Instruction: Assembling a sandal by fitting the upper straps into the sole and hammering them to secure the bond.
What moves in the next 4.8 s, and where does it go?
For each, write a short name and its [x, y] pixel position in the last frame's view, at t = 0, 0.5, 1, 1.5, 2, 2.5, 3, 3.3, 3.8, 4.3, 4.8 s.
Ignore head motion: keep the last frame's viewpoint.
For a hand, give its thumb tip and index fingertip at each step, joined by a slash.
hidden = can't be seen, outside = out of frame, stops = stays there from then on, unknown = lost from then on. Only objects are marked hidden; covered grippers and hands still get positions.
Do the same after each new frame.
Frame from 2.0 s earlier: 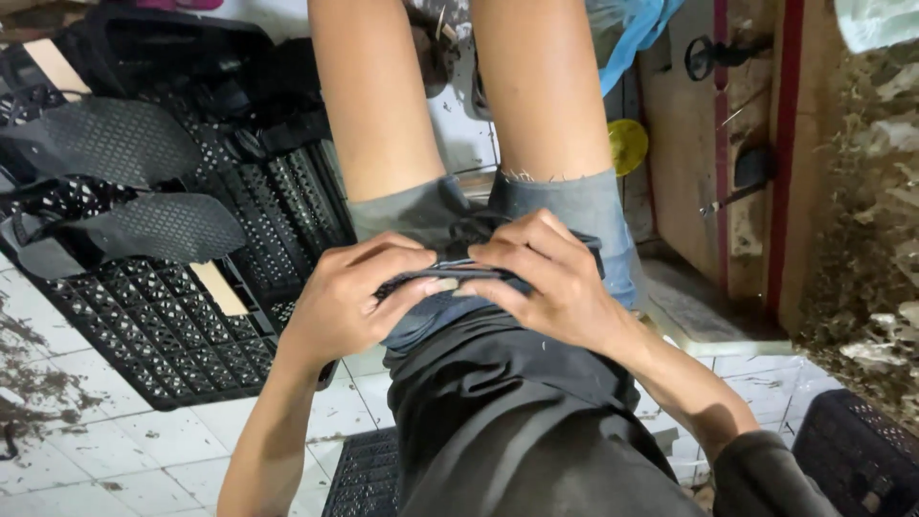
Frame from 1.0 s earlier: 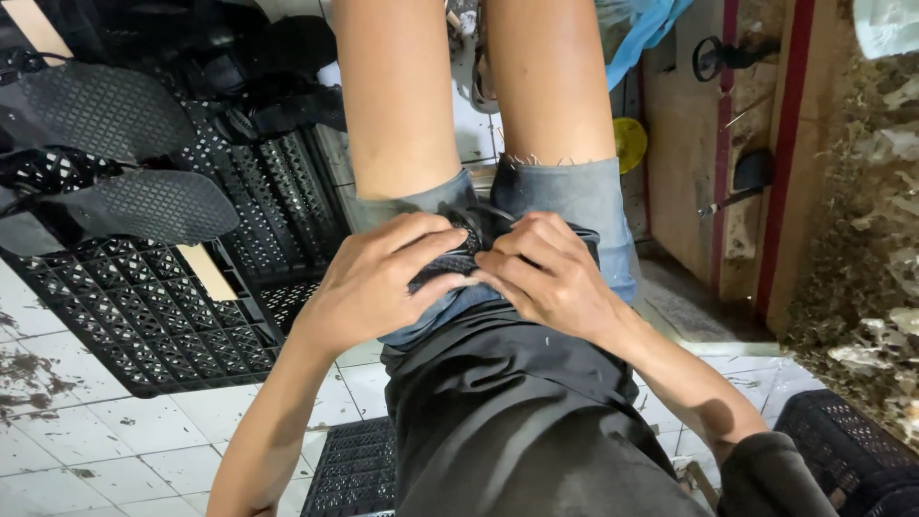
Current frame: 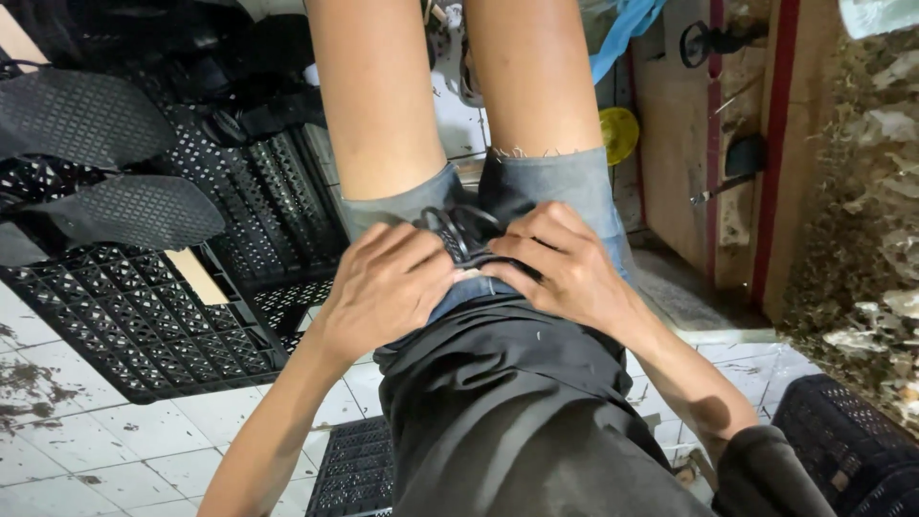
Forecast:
black strappy block-heel sandal: [465, 253] [486, 246] [489, 248] [501, 245] [524, 256] [535, 259] [539, 261] [539, 262] [534, 260] [533, 259] [527, 255]
left hand: [460, 268]/[435, 273] [485, 257]/[476, 251] [490, 262]/[489, 233] [490, 252]/[494, 250] [505, 256]/[509, 252] [509, 258]/[512, 256] [505, 266]/[514, 266] [503, 264]/[512, 264] stops
right hand: [482, 261]/[490, 252] [497, 250]/[504, 257] [503, 250]/[510, 252] [506, 249]/[517, 249] [540, 275]/[544, 240] [563, 285]/[578, 237] [558, 285]/[572, 249] [557, 282]/[568, 249] [550, 282]/[558, 247] [535, 280]/[543, 246] [534, 280]/[537, 248]

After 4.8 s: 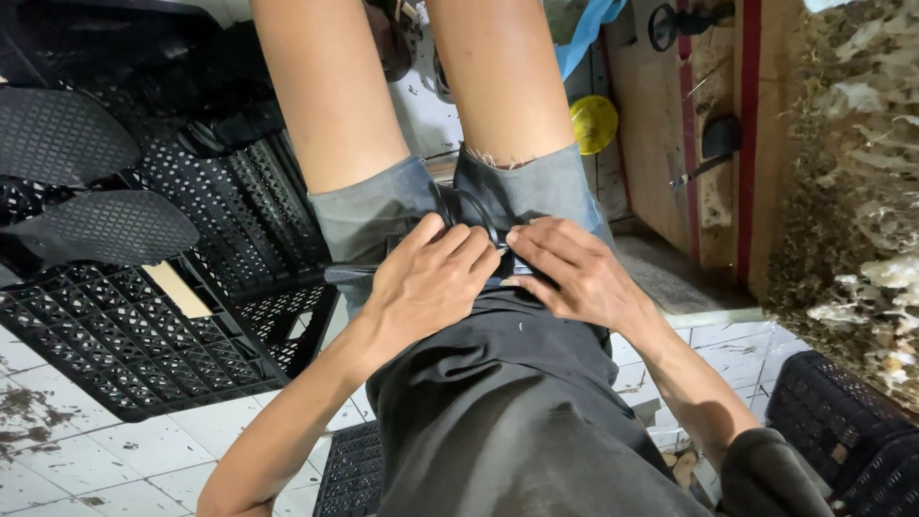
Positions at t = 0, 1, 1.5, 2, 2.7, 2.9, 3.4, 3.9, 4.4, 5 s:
black strappy block-heel sandal: [497, 250] [493, 253] [440, 209] [576, 177] [580, 180] [568, 182] [566, 190] [520, 191] [451, 228] [450, 239]
left hand: [475, 257]/[482, 255] [472, 264]/[481, 257] [466, 248]/[445, 249] [556, 344]/[468, 261] [529, 334]/[469, 243] [521, 300]/[480, 251] [522, 297]/[491, 256] [484, 268]/[467, 291] [443, 259]/[438, 262] [443, 262]/[440, 258]
right hand: [507, 275]/[506, 242] [502, 270]/[499, 246] [522, 236]/[524, 233] [561, 230]/[538, 213] [565, 240]/[550, 237] [548, 243]/[541, 242] [549, 252]/[540, 247] [538, 253]/[539, 264] [493, 276]/[512, 272] [495, 251]/[511, 255]

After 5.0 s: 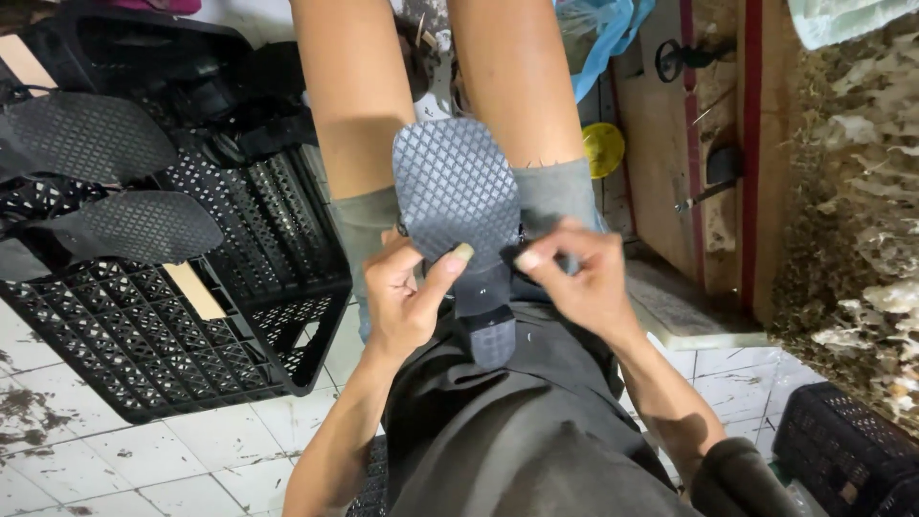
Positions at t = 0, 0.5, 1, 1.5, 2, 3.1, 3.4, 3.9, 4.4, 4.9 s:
black strappy block-heel sandal: [471, 244] [499, 251] [456, 233] [445, 208] [458, 202] [461, 195] [471, 192] [467, 193] [462, 185] [454, 210]
rusty cobbler's hammer: hidden hidden hidden outside [588, 135] [589, 124] [616, 178] [600, 167] [613, 159] [642, 188]
left hand: [464, 265]/[461, 262] [497, 258]/[491, 262] [450, 192]/[426, 106] [444, 175]/[425, 101] [471, 190]/[445, 103] [479, 195]/[445, 94] [485, 205]/[437, 83] [483, 189]/[441, 91] [467, 194]/[419, 81] [478, 207]/[440, 139]
right hand: [512, 258]/[527, 263] [521, 216]/[534, 171] outside [500, 14]/outside [517, 169]/[522, 133] [521, 172]/[522, 136] [558, 190]/[567, 164] [539, 185]/[547, 158] [559, 180]/[563, 148] [560, 215]/[572, 182]

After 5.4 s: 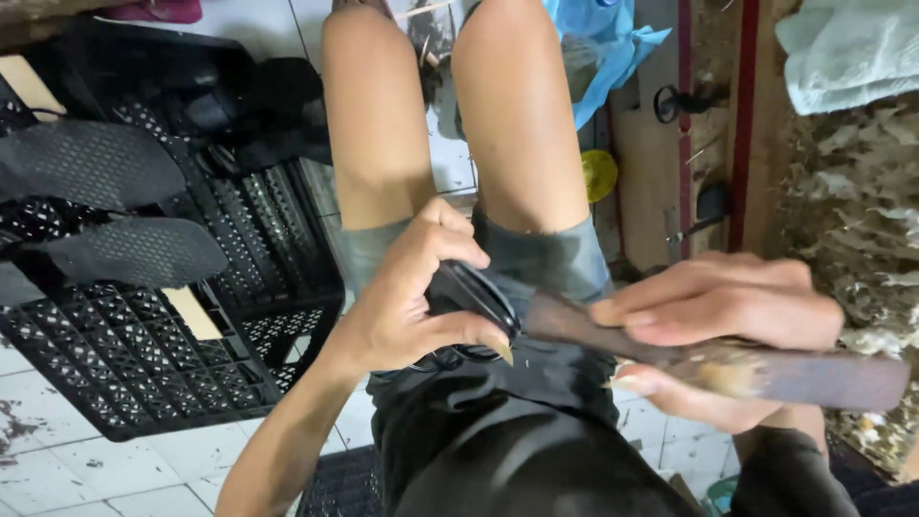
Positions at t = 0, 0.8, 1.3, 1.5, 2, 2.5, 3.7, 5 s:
black strappy block-heel sandal: [477, 304] [499, 365] [495, 370] [496, 361] [503, 348] [595, 353] [474, 245] [462, 236]
rusty cobbler's hammer: [718, 368] [710, 392] [683, 352] [673, 331] [668, 303] [709, 416] [638, 366] [610, 331]
left hand: [502, 332]/[484, 257] [525, 417]/[515, 338] [513, 400]/[517, 349] [514, 391]/[524, 344] [525, 378]/[533, 345] [610, 425]/[588, 354] [515, 334]/[497, 302] [505, 326]/[482, 273]
right hand: [587, 365]/[613, 323] [610, 409]/[611, 374] [601, 385]/[592, 344] [597, 373]/[587, 325] [598, 356]/[586, 315] [606, 451]/[632, 351] [581, 364]/[588, 338] [549, 338]/[548, 316]

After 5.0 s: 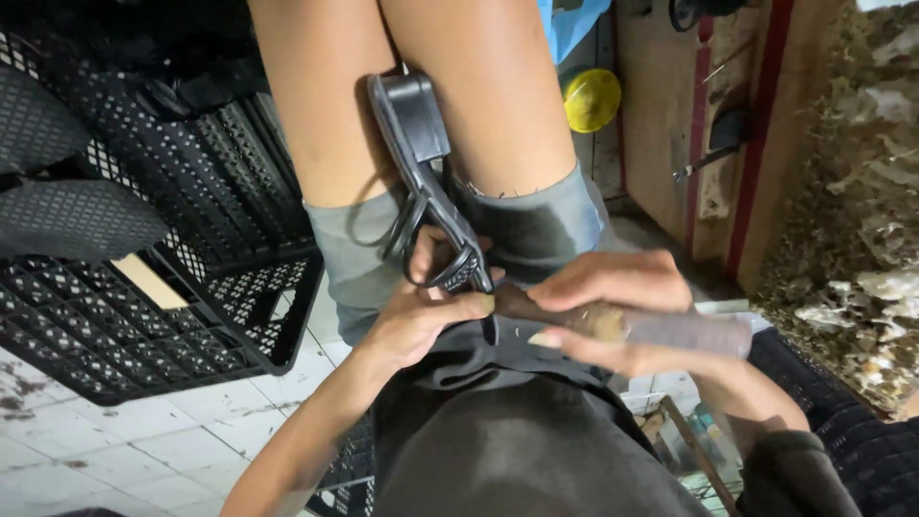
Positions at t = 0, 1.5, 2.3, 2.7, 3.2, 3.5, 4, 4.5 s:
black strappy block-heel sandal: [435, 204] [443, 227] [436, 233] [440, 236] [442, 237] [432, 237] [436, 230] [435, 214]
rusty cobbler's hammer: [610, 323] [530, 345] [563, 283] [561, 246] [554, 245] [586, 256] [569, 228] [563, 196]
left hand: [490, 307]/[462, 246] [392, 250]/[397, 160] [458, 309]/[424, 168] [459, 314]/[431, 172] [461, 309]/[422, 162] [446, 289]/[389, 121] [439, 266]/[400, 105] [433, 258]/[405, 102]
right hand: [538, 332]/[536, 307] [488, 341]/[505, 312] [501, 306]/[499, 279] [510, 281]/[504, 254] [505, 278]/[502, 252] [530, 283]/[526, 254] [501, 243]/[507, 219] [499, 229]/[498, 204]

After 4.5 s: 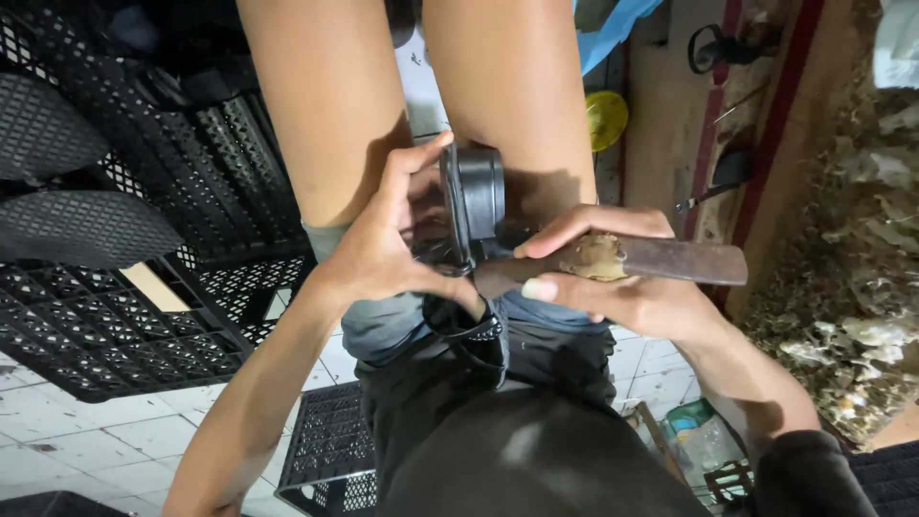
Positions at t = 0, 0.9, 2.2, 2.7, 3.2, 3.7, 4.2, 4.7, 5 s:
black strappy block-heel sandal: [468, 256] [467, 274] [448, 276] [499, 379] [468, 454] [469, 444] [504, 384] [477, 266] [475, 259]
rusty cobbler's hammer: [600, 257] [625, 302] [724, 288] outside outside outside [741, 514] [595, 244] [578, 259]
left hand: [464, 300]/[446, 141] [452, 265]/[453, 159] [495, 303]/[460, 194] [555, 425]/[527, 327] [533, 493]/[473, 428] [493, 482]/[488, 426] [471, 287]/[542, 286] [437, 104]/[488, 142] [437, 97]/[486, 132]
right hand: [534, 283]/[534, 256] [549, 312]/[552, 273] [583, 307]/[560, 245] outside outside outside/[678, 485] [648, 466]/[652, 442] [528, 214]/[537, 211] [529, 236]/[522, 218]

